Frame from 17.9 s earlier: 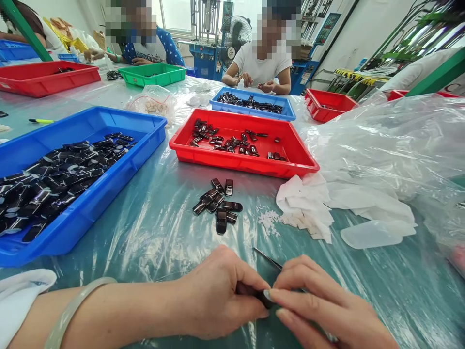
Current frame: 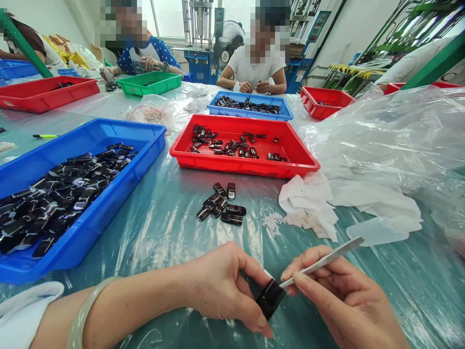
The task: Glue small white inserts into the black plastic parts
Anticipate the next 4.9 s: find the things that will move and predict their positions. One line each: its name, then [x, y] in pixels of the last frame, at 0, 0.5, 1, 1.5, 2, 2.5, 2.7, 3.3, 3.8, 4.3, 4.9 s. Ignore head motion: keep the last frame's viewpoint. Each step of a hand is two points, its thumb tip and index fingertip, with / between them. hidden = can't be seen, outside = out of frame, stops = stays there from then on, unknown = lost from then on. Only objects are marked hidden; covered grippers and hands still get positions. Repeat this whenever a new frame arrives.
black plastic shell: [270, 299] [271, 299] [270, 300] [270, 300] [271, 303] [271, 304] [272, 303] [271, 299] [280, 303] [284, 306] [277, 303]
small white insert: hidden hidden hidden hidden hidden [269, 279] [269, 278] [269, 273] [278, 281] [287, 291] [292, 297]
metal tweezers: [322, 262] [321, 263] [321, 263] [322, 263] [322, 264] [321, 265] [322, 264] [326, 286] [296, 257] stops
left hand: [276, 339]/[287, 313] [273, 337]/[289, 315] [273, 341]/[288, 314] [273, 342]/[287, 319] [272, 344]/[291, 315] [268, 340]/[289, 313] [269, 340]/[287, 318] [289, 292]/[281, 313] [289, 327]/[291, 311] [295, 331]/[295, 319] [288, 333]/[296, 321]
right hand: [295, 274]/[297, 268] [296, 274]/[299, 270] [294, 273]/[296, 269] [296, 276]/[299, 271] [296, 272]/[299, 273] [292, 274]/[298, 277] [296, 273]/[300, 275] [305, 261]/[305, 262] [301, 290]/[282, 268] [293, 293]/[275, 297] [298, 300]/[295, 299]

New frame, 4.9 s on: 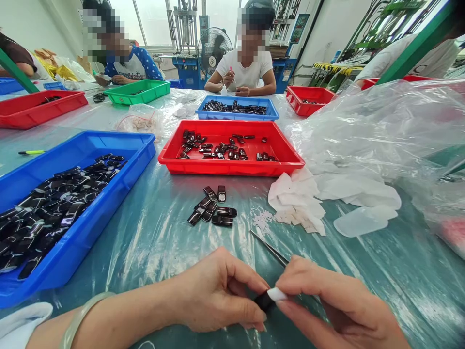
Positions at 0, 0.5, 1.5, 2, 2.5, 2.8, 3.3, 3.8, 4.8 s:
black plastic shell: [264, 302] [263, 296] [264, 292] [253, 274] [260, 288] [265, 300] [265, 306] [265, 309] [265, 315]
translucent glue bottle: [363, 221] [363, 221] [363, 221] [365, 220] [334, 254] [306, 275] [299, 281] [301, 285] [302, 292]
left hand: [273, 330]/[283, 317] [269, 318]/[286, 312] [267, 312]/[272, 315] [262, 267]/[265, 281] [268, 310]/[272, 298] [271, 322]/[279, 311] [269, 329]/[276, 324] [271, 329]/[274, 325] [272, 339]/[278, 329]
right hand: [282, 297]/[277, 296] [280, 302]/[276, 294] [294, 306]/[283, 291] [344, 206]/[348, 197] [308, 260]/[305, 235] [315, 269]/[291, 249] [318, 279]/[287, 257] [324, 286]/[288, 263] [324, 293]/[286, 269]

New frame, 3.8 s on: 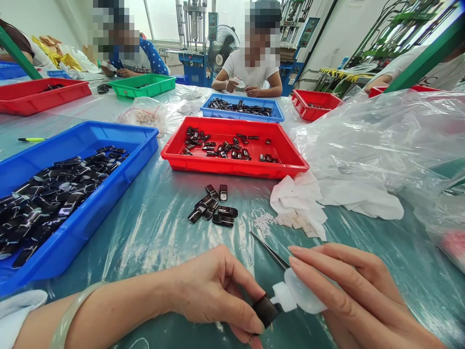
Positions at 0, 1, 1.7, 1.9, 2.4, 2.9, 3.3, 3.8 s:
black plastic shell: [265, 312] [265, 318] [267, 321] [268, 321] [265, 328] stops
translucent glue bottle: [302, 290] [302, 297] [304, 296] [313, 295] [321, 297] [310, 311] [309, 313] [337, 287]
left hand: [272, 333]/[274, 329] [273, 344]/[277, 333] [273, 346]/[279, 333] outside/[282, 330] outside/[289, 328] outside/[282, 333] outside/[283, 341] outside/[287, 339]
right hand: [327, 292]/[292, 266] [326, 299]/[289, 272] [327, 286]/[293, 269] [328, 279]/[297, 265] [331, 279]/[302, 269] [328, 300]/[295, 287] [326, 308]/[292, 291] [327, 275]/[311, 252]

